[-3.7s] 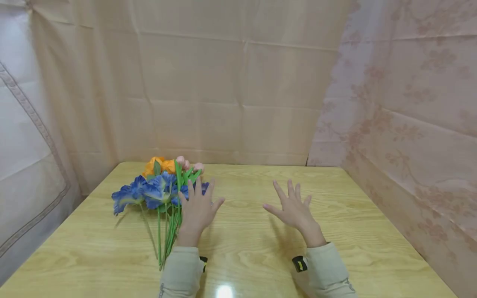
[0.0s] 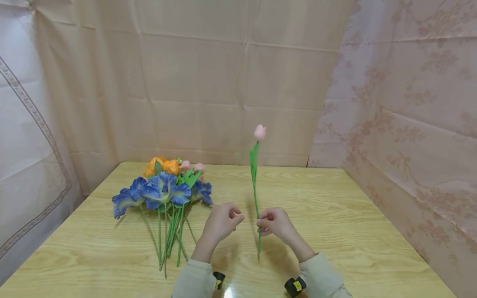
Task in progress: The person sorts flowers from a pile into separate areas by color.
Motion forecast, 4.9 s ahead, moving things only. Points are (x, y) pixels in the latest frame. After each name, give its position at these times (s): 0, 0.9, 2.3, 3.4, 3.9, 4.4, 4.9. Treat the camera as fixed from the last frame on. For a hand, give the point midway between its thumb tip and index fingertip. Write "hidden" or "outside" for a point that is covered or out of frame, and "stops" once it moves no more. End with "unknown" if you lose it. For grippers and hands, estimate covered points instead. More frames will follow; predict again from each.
pink tulip: (254, 176) (319, 182) (330, 200) stops
left hand: (243, 216) (240, 222) (240, 227) (193, 202) (167, 213) (168, 224) (168, 220)
right hand: (258, 222) (321, 216) (338, 230) (304, 213) (299, 216) (296, 219) (295, 221)

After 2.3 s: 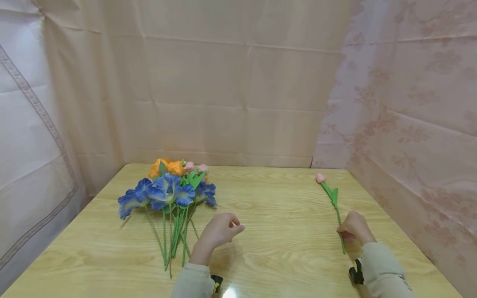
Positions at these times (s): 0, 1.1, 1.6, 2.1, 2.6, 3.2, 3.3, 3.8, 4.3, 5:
blue iris: (164, 199) (164, 199) (164, 199) (166, 199) (167, 196) (187, 183) (193, 182) (236, 190) (249, 193) (253, 193)
left hand: (244, 228) (198, 203) (172, 214) (173, 224) (173, 221) (195, 206) (201, 206) (240, 217) (254, 222) (256, 222)
right hand: (343, 231) (308, 213) (303, 216) (300, 220) (299, 221) (293, 224) (291, 225) (272, 229) (253, 240) (258, 239)

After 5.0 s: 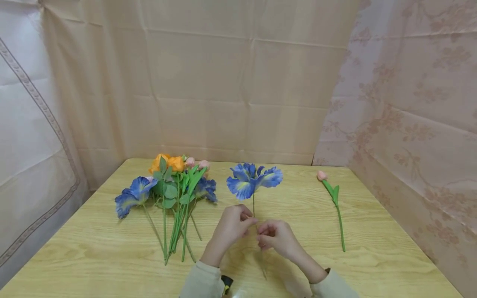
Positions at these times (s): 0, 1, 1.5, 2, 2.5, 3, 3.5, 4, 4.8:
blue iris: (253, 190) (297, 182) (304, 190) stops
left hand: (256, 219) (258, 228) (257, 231) (257, 233) (256, 233) (244, 220) (192, 202) (166, 219) (164, 223)
right hand: (258, 235) (301, 214) (313, 220) (315, 221) (308, 218) (293, 217) (288, 220) (286, 222) (285, 224)

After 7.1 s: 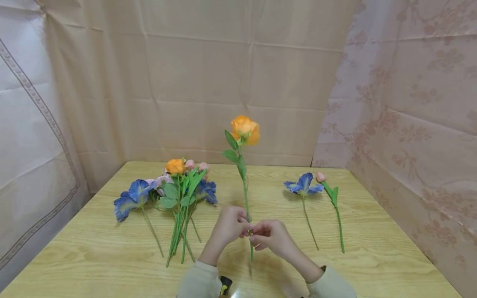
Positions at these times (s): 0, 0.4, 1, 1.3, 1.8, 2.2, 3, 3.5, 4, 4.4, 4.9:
orange rose: (241, 161) (250, 163) (265, 187) (267, 192) (267, 196) stops
left hand: (251, 226) (256, 227) (257, 230) (257, 231) (257, 232) (257, 233) (209, 209) (190, 218) (186, 221) (188, 220) (193, 215)
right hand: (251, 236) (256, 239) (275, 244) (279, 244) (281, 242) (280, 242) (267, 245) (265, 246) stops

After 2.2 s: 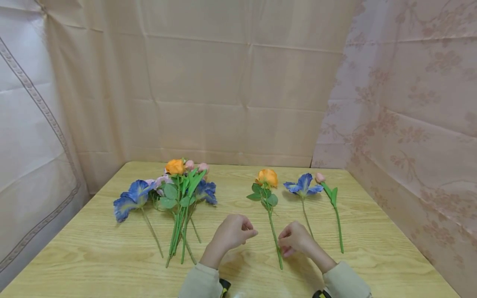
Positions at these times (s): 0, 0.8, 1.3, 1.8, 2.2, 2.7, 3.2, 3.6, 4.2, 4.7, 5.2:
pink tulip: (190, 190) (190, 190) (190, 190) (190, 190) (190, 191) (192, 186) (211, 182) (233, 186) (250, 188) (253, 189) (260, 187)
left hand: (256, 233) (209, 209) (190, 219) (186, 222) (187, 220) (193, 215) (213, 218) (234, 224) (251, 229) (256, 229) (257, 229)
right hand: (279, 242) (267, 245) (265, 247) (265, 247) (265, 248) (265, 249) (262, 248) (255, 243) (250, 242) (254, 244) (263, 241)

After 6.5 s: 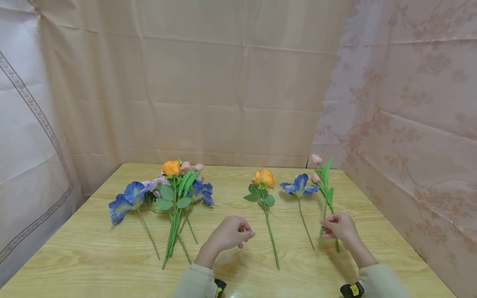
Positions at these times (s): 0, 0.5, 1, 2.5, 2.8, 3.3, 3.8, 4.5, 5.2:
pink tulip: (326, 188) (324, 195) (322, 202) stops
left hand: (254, 235) (254, 236) (254, 238) (239, 225) (219, 213) (186, 214) (173, 223) stops
right hand: (322, 224) (327, 228) (328, 232) (305, 229) (300, 232) (296, 235) (294, 237) stops

